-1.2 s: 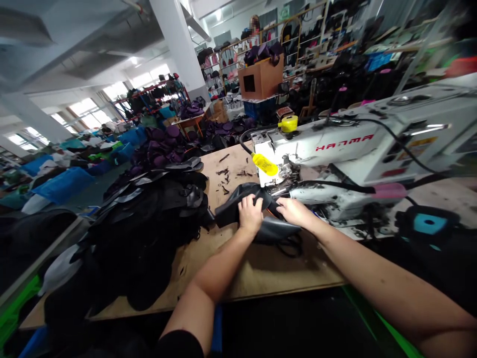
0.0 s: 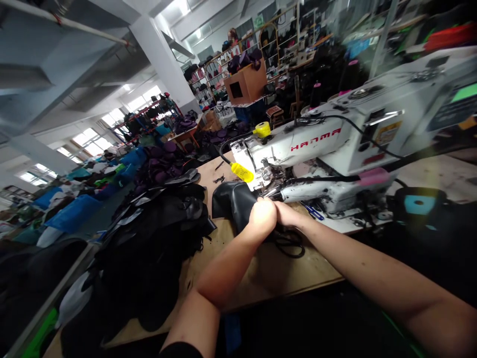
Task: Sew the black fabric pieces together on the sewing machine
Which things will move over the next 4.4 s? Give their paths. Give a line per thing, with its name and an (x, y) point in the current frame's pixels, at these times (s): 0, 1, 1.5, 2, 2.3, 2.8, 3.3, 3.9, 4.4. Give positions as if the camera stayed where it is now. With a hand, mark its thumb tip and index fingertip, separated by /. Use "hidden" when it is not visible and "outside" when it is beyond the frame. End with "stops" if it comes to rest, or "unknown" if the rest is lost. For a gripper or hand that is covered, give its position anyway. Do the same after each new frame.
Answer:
black fabric loop piece: (237, 204) (235, 203) (233, 201) (230, 197) (229, 195) (223, 199) (229, 201) (213, 217) (217, 222)
black-handled scissors: (288, 243) (288, 243) (288, 243) (288, 243) (288, 243) (282, 245) (258, 213) (285, 237) (285, 237)
left hand: (265, 208)/(267, 205) (269, 210)/(268, 213) (263, 210)/(263, 207) (263, 204)/(262, 202) (258, 203)/(258, 199) (251, 193)/(251, 195) (216, 201)/(218, 202) (198, 202)/(199, 204) (171, 203)/(172, 207)
right hand: (266, 209)/(259, 208) (262, 212)/(262, 214) (268, 206)/(271, 215) (264, 201)/(265, 209) (270, 212)/(267, 217) (294, 252)/(283, 239) (251, 202)/(253, 207) (255, 230)/(260, 211) (261, 212)/(254, 206)

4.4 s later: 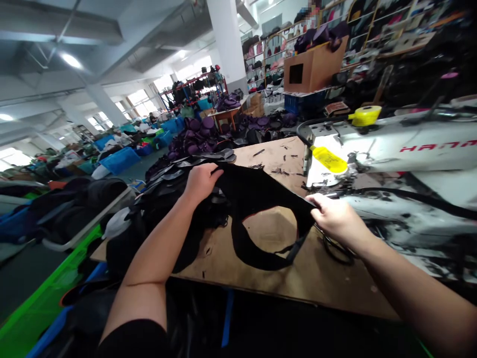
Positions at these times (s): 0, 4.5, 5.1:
black fabric loop piece: (261, 204) (263, 194) (252, 197)
black oval leather panel: hidden (291, 267) (260, 246)
left hand: (224, 170)/(222, 175) (256, 217)/(257, 216) (239, 189)/(247, 187)

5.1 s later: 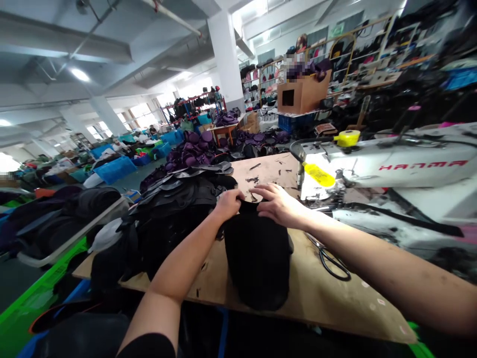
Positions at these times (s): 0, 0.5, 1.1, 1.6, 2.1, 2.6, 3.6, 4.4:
black fabric loop piece: (250, 208) hidden hidden (248, 270) (263, 270) (263, 240) (258, 239) hidden
black oval leather panel: (258, 259) (271, 257) (283, 267) (258, 232) (277, 236) (278, 212) (267, 199) (269, 198)
left hand: (238, 201)/(245, 199) (249, 209)/(248, 205) (268, 218)/(269, 220) (282, 194)/(284, 196) (300, 205)/(307, 199) (297, 195)/(297, 191) (298, 211)/(293, 210) (299, 218)/(299, 215)
right hand: (259, 213)/(261, 214) (268, 207)/(273, 210) (302, 224)/(313, 229) (297, 220)/(304, 233) (318, 224)/(328, 236) (310, 211)/(313, 221) (305, 215)/(305, 222) (303, 213)/(308, 221)

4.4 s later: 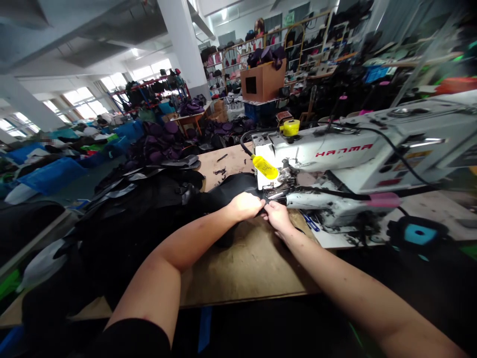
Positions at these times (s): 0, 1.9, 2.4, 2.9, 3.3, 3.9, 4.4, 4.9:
black fabric loop piece: hidden (213, 228) (220, 229) (215, 227) (223, 230) (225, 222) (225, 208) (221, 205)
black oval leather panel: (231, 193) (242, 204) (248, 213) (244, 209) (250, 215) (248, 209) (242, 195) (238, 196)
left hand: (258, 208)/(259, 205) (265, 225)/(262, 224) (277, 238)/(273, 239) (274, 232)/(271, 234) (272, 238)/(271, 236) (273, 225)/(272, 222) (264, 209)/(266, 202) (265, 206)/(263, 207)
right hand: (262, 203)/(266, 210) (263, 219)/(264, 223) unknown

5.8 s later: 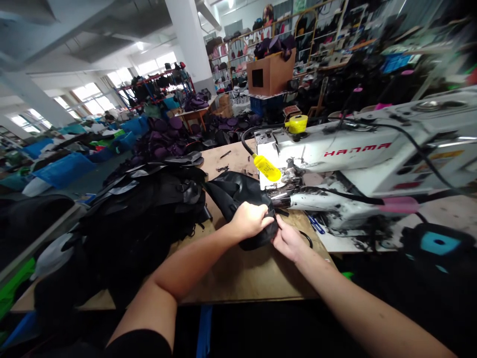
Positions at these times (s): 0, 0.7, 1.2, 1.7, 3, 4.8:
black fabric loop piece: (221, 204) (223, 209) (234, 240) (220, 237) hidden hidden
black oval leather panel: (240, 199) (238, 196) (238, 204) (232, 207) (230, 211) (242, 218)
left hand: (271, 218)/(263, 217) (260, 238)/(254, 242) (288, 259)/(284, 262) (266, 224)/(263, 220) (269, 210)/(267, 209) unknown
right hand: (274, 216)/(265, 215) (259, 223)/(255, 228) (276, 220)/(272, 219) (274, 221)/(269, 221) (273, 208)/(269, 211) (274, 213)/(269, 213)

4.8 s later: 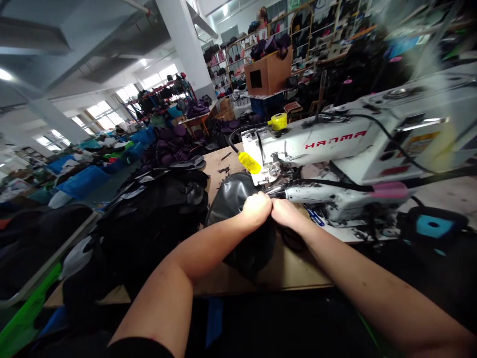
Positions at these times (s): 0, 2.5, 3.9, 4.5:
black oval leather panel: (240, 214) (231, 189) (224, 203) (229, 203)
right hand: (269, 207)/(265, 207) (265, 198)/(267, 206) stops

